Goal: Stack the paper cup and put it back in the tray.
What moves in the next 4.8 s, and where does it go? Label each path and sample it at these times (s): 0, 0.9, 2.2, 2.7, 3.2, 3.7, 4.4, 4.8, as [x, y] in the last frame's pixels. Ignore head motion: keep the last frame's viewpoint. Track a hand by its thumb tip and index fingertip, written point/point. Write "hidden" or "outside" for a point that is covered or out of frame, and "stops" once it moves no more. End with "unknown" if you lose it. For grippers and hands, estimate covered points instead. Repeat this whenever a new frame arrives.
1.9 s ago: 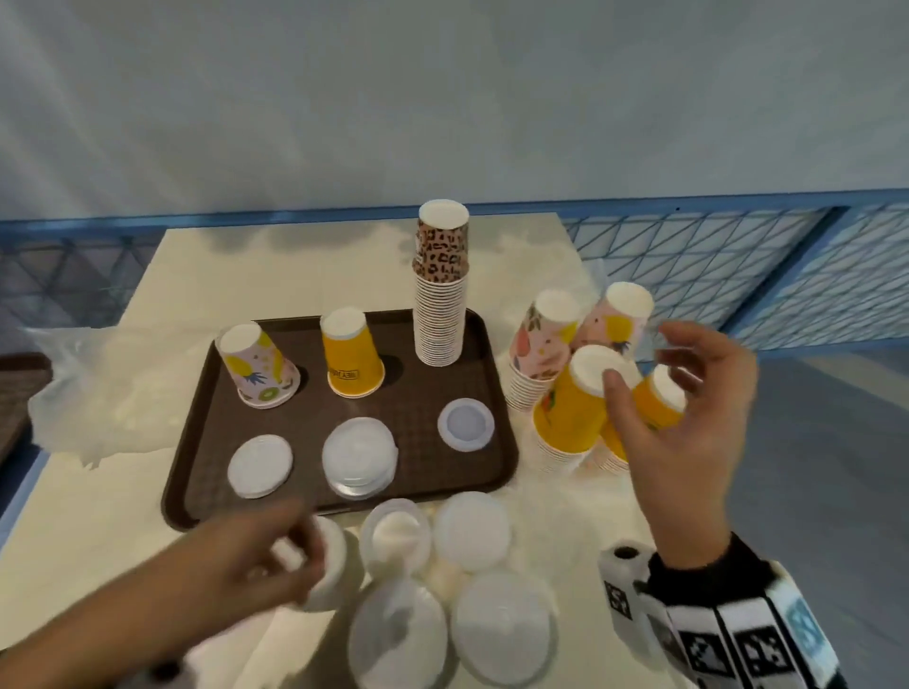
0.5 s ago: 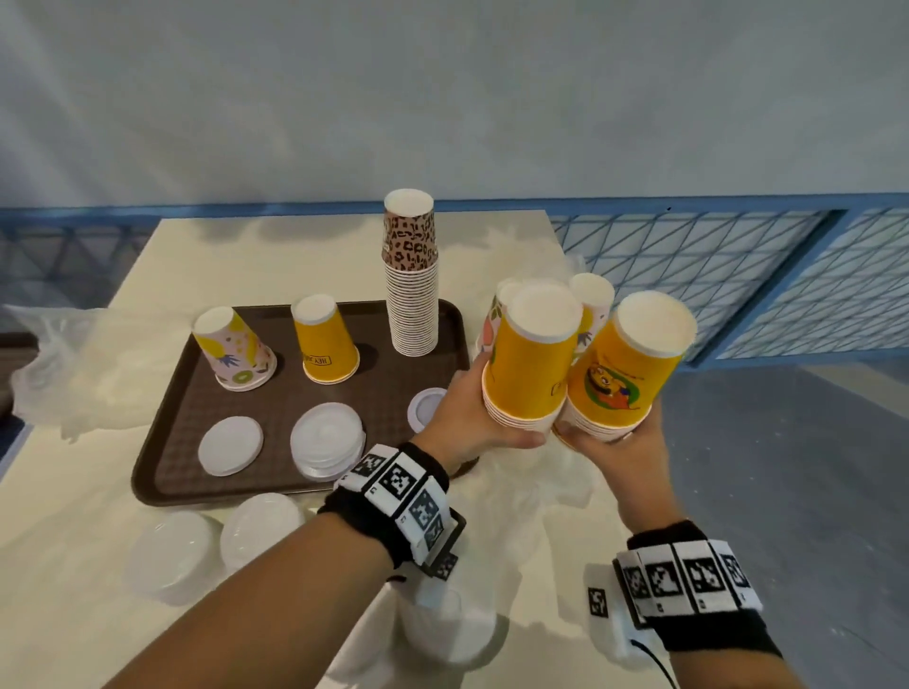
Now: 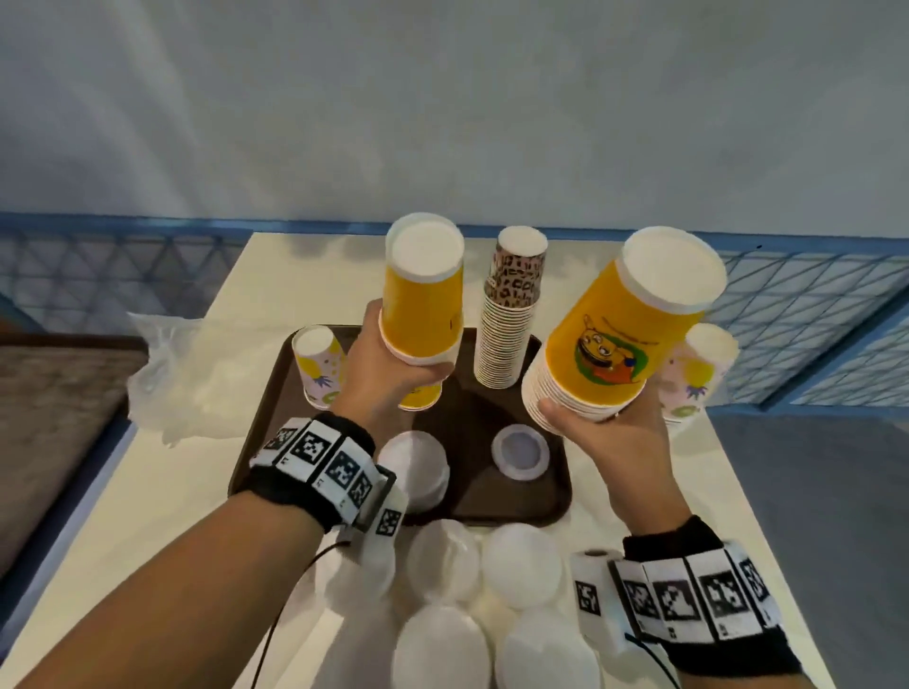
yellow paper cup stack: [422, 296] [393, 332] [393, 332] hidden hidden hidden hidden hidden
yellow paper cup stack with cartoon logo: [619, 334] [570, 266] [412, 281] stops
pink fruit-print cup stack: [615, 370] [615, 370] [615, 370] [615, 370] [609, 381] [597, 330] [310, 263] [318, 302]
pink pineapple-print cup stack: [695, 374] [695, 374] [695, 374] [695, 374] [678, 382] [693, 321] [504, 273] [477, 267]
left hand: [467, 368]/[414, 304] [407, 386]/[365, 336] unknown
right hand: [541, 413]/[592, 353] [460, 342]/[503, 274] unknown

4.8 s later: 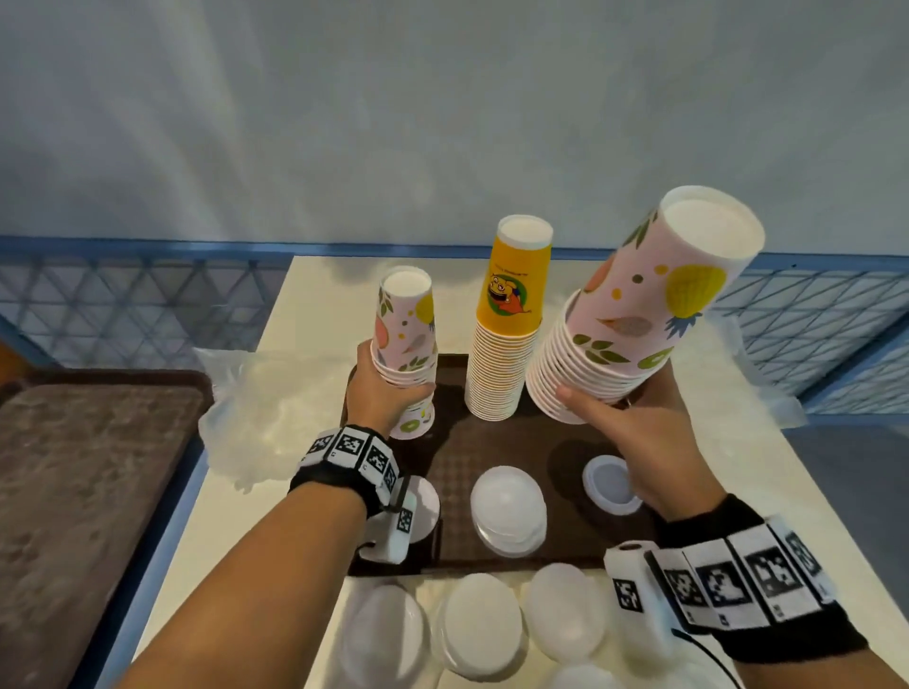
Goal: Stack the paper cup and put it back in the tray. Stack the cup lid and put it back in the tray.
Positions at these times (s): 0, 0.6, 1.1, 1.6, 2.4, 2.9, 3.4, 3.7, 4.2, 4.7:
pink fruit-print cup stack: [405, 334] [403, 386] [403, 386] [403, 386] hidden hidden hidden hidden hidden hidden
pink pineapple-print cup stack: [642, 308] [448, 222] [401, 298] [396, 316] stops
large white lid stack: [579, 678] [579, 678] [579, 678] [579, 678] outside outside [545, 505] [529, 497] [514, 501] [515, 501]
large white lid stack: outside outside outside outside outside outside outside outside [717, 686] hidden
left hand: [435, 385]/[390, 344] [364, 419]/[317, 359] [204, 654]/[220, 627] outside/[312, 654] outside outside [566, 489]/[519, 462] [542, 469]/[493, 456] [516, 472]/[473, 445] unknown
right hand: [558, 398]/[599, 328] [396, 321]/[439, 260] [375, 351]/[422, 313] [482, 374]/[510, 316] outside/[724, 678] outside outside/[743, 670] outside/[748, 687] outside/[727, 658] unknown

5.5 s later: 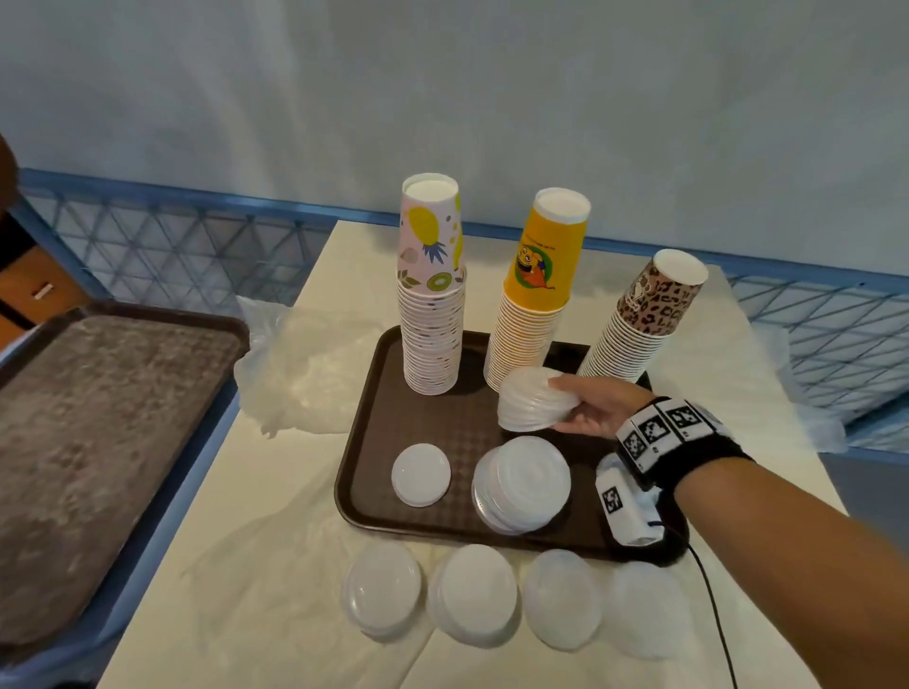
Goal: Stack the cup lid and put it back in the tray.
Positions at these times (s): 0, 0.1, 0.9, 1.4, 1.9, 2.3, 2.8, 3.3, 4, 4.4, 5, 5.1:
small translucent lid stack: [561, 598] [561, 598] [561, 598] [572, 601] [574, 615] [578, 614] [645, 464] [627, 504] stops
small translucent lid stack: [646, 609] [646, 609] [646, 609] [647, 612] [643, 624] [672, 642] [834, 586] [816, 527] hidden hidden [615, 431] [615, 431]

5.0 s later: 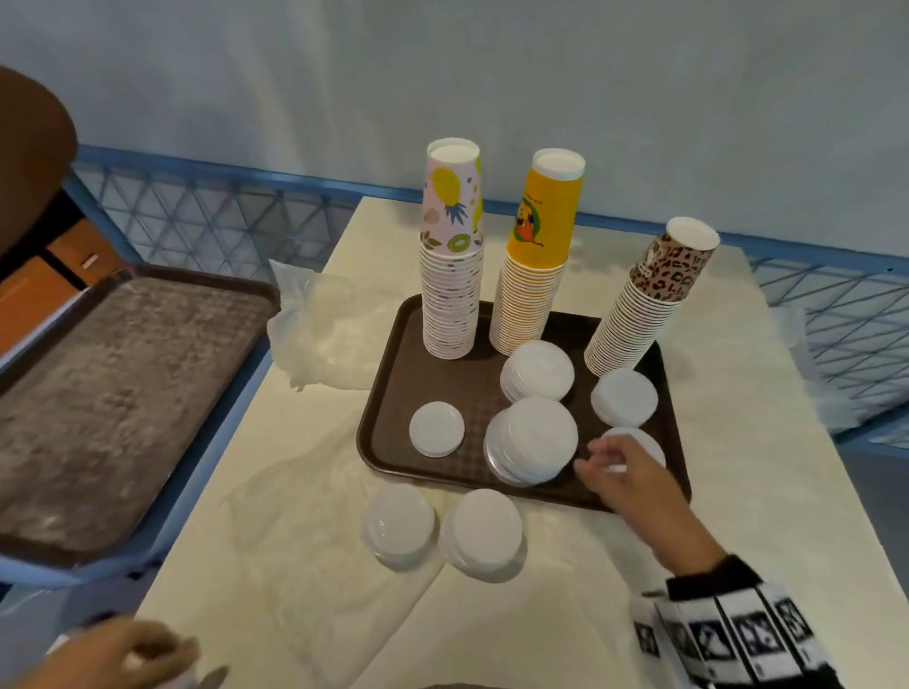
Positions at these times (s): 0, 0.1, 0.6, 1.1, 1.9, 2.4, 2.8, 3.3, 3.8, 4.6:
small white lid stack: [399, 523] [399, 523] [404, 523] [394, 534] [444, 428] [433, 439] stops
small white lid stack: [483, 531] [483, 531] [484, 533] [475, 536] [573, 559] [503, 443] [480, 420] [456, 397] [436, 377] [436, 377]

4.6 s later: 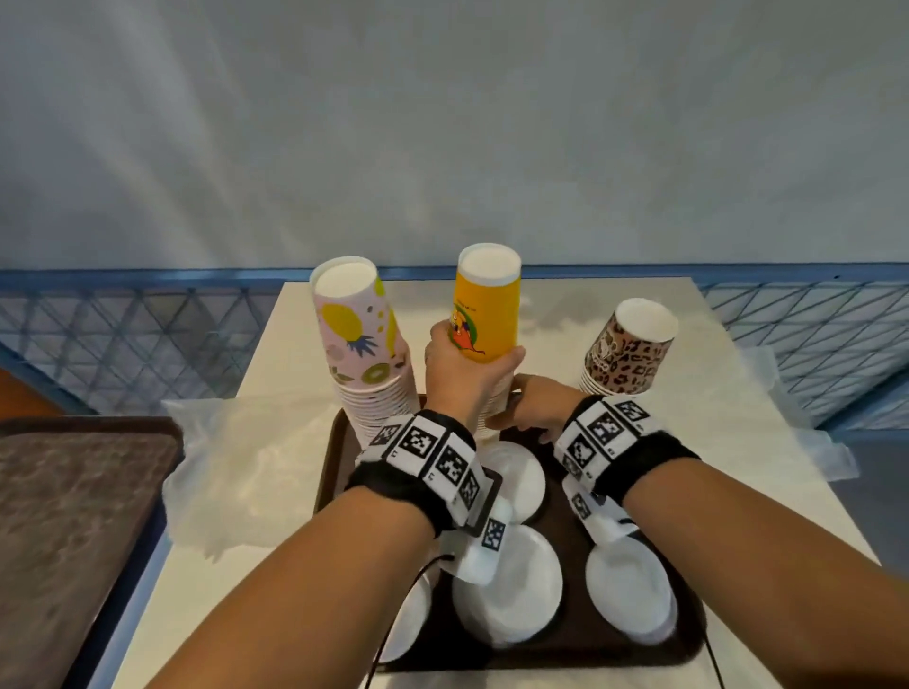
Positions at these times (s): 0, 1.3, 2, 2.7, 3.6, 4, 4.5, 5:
yellow paper cup stack with cartoon logo: [484, 334] [428, 342] [285, 338] [364, 352] [356, 358] stops
pink pineapple-print cup stack: [364, 352] [364, 352] [381, 359] [493, 345] [481, 345] stops
large white lid stack: [508, 582] [508, 582] [508, 582] [508, 582] [510, 580] [516, 589] [299, 570] [352, 589]
small white lid stack: [406, 615] [406, 615] [406, 615] [406, 615] [406, 615] [406, 615] [386, 606] [448, 600]
left hand: [526, 350]/[462, 323] [468, 523]/[436, 414] [329, 448]/[317, 380] [399, 435]/[373, 380] [519, 569]/[464, 525] [523, 599]/[484, 547] [279, 569]/[263, 534] [330, 588]/[310, 557]
right hand: [487, 425]/[498, 405] [431, 532]/[429, 442] [342, 389]/[401, 325] [463, 372]/[510, 314] [511, 590]/[545, 547] [517, 587]/[534, 557] [362, 588]/[417, 531] [413, 616]/[462, 552]

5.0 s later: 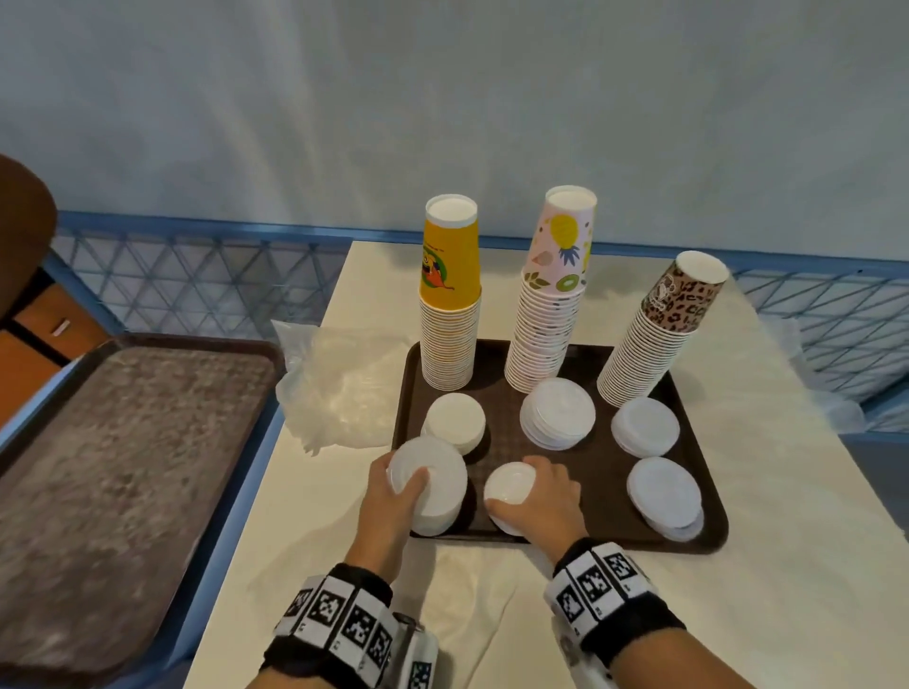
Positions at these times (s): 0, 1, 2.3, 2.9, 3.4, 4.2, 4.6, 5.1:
large white lid stack: [428, 484] [448, 496] [448, 496] [448, 496] [448, 496] [439, 485] [434, 482] [429, 470]
large white lid stack: [557, 413] [557, 413] [408, 372] [419, 397] [450, 411] stops
small white lid stack: [511, 496] [550, 498] stops
small white lid stack: [454, 423] [454, 423] [459, 413] [495, 412] [532, 413] [532, 413] [532, 413] [561, 421]
left hand: [429, 463]/[405, 446] [492, 425]/[467, 380] [421, 361]/[394, 354] [426, 386]/[397, 376] [449, 402]/[419, 393] [421, 447]/[426, 438] [419, 445]/[422, 437] [545, 420]/[521, 404]
right hand: [486, 500]/[523, 460] [561, 444]/[591, 427] [447, 391]/[442, 382] [481, 412]/[477, 399] [496, 374]/[507, 340] [448, 464]/[452, 456] [451, 457]/[463, 439] [575, 428]/[586, 412]

